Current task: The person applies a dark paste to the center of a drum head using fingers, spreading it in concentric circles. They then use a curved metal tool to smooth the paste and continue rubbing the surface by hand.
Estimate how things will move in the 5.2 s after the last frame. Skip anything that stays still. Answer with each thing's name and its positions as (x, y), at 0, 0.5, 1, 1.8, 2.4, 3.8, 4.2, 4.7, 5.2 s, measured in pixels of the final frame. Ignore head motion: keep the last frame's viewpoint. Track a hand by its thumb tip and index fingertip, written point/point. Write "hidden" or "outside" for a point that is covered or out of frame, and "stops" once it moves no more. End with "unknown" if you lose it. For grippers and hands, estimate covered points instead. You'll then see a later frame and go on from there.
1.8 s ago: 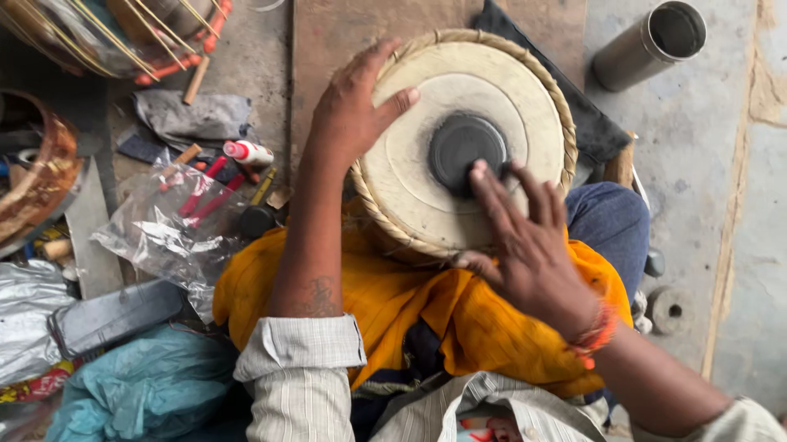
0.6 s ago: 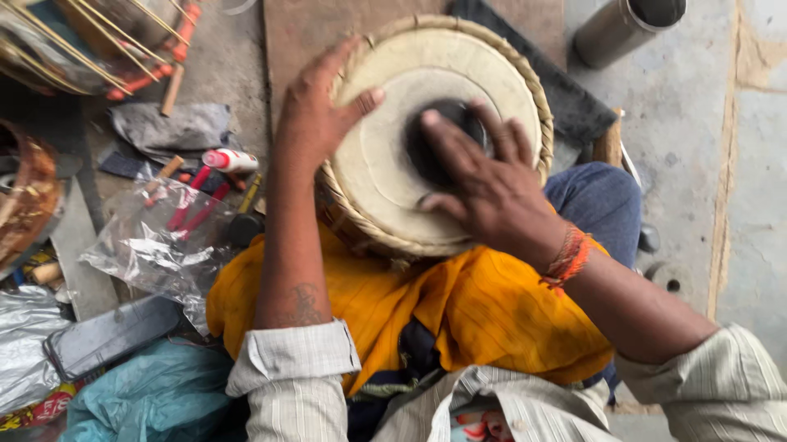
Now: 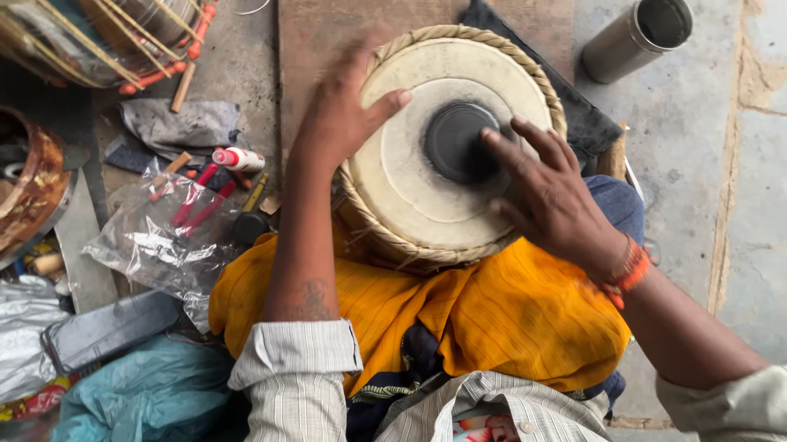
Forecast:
left hand: (410, 98)/(373, 23) (411, 99)/(385, 34) (413, 96)/(384, 33) (414, 105)/(384, 35) (410, 101)/(379, 38) (412, 99)/(378, 33) (415, 94)/(387, 22) (413, 101)/(383, 32) (412, 99)/(378, 32)
right hand: (479, 214)/(478, 141) (456, 223)/(478, 130) (459, 227)/(477, 145) (455, 205)/(471, 120) (473, 198)/(495, 123) (464, 207)/(481, 132) (466, 222)/(460, 139) (441, 199)/(459, 111) (447, 208)/(469, 125)

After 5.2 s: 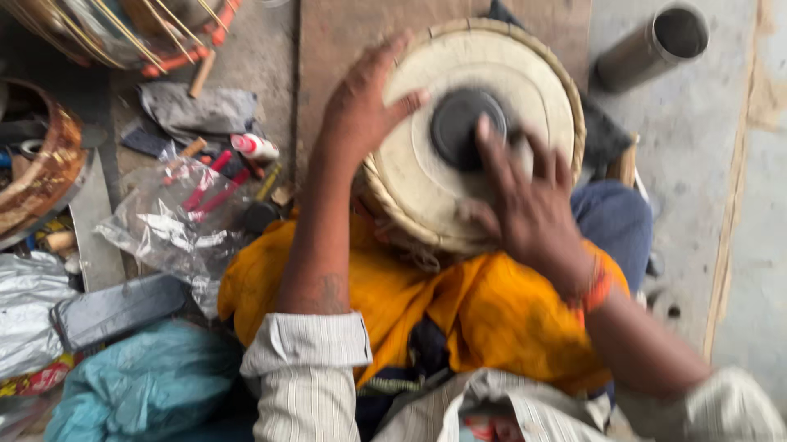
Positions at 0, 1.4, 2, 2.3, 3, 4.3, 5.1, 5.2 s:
left hand: (429, 95)/(400, 27) (430, 96)/(404, 26) (426, 92)/(402, 24) (426, 95)/(401, 29) (420, 93)/(385, 42) (420, 90)/(396, 28) stops
right hand: (460, 204)/(486, 123) (456, 222)/(485, 136) (463, 249)/(454, 160) (452, 213)/(469, 127) (472, 209)/(496, 130) (452, 219)/(469, 135) (466, 244)/(458, 154) (460, 235)/(461, 146)

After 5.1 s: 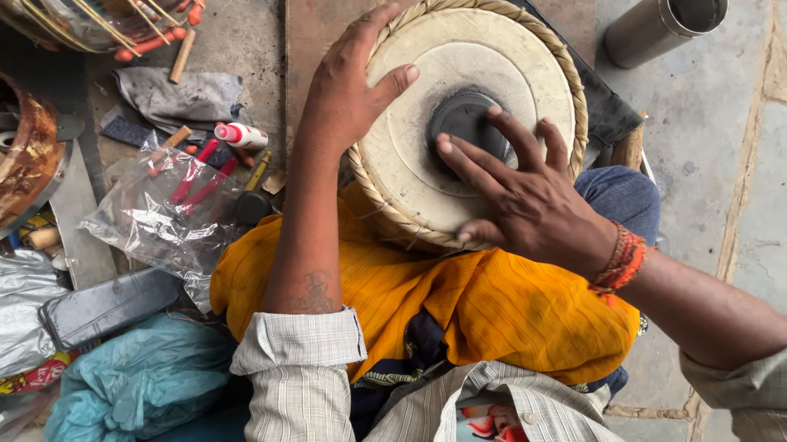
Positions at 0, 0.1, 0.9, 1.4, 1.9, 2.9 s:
left hand: (416, 70)/(391, 4) (415, 72)/(390, 6) (409, 68)/(376, 15) (409, 70)/(388, 1) (406, 64)/(375, 11) (415, 71)/(382, 9)
right hand: (463, 237)/(455, 143) (457, 228)/(458, 134) (456, 214)/(482, 127) (458, 245)/(460, 148) (444, 230)/(474, 132) (449, 216)/(479, 120)

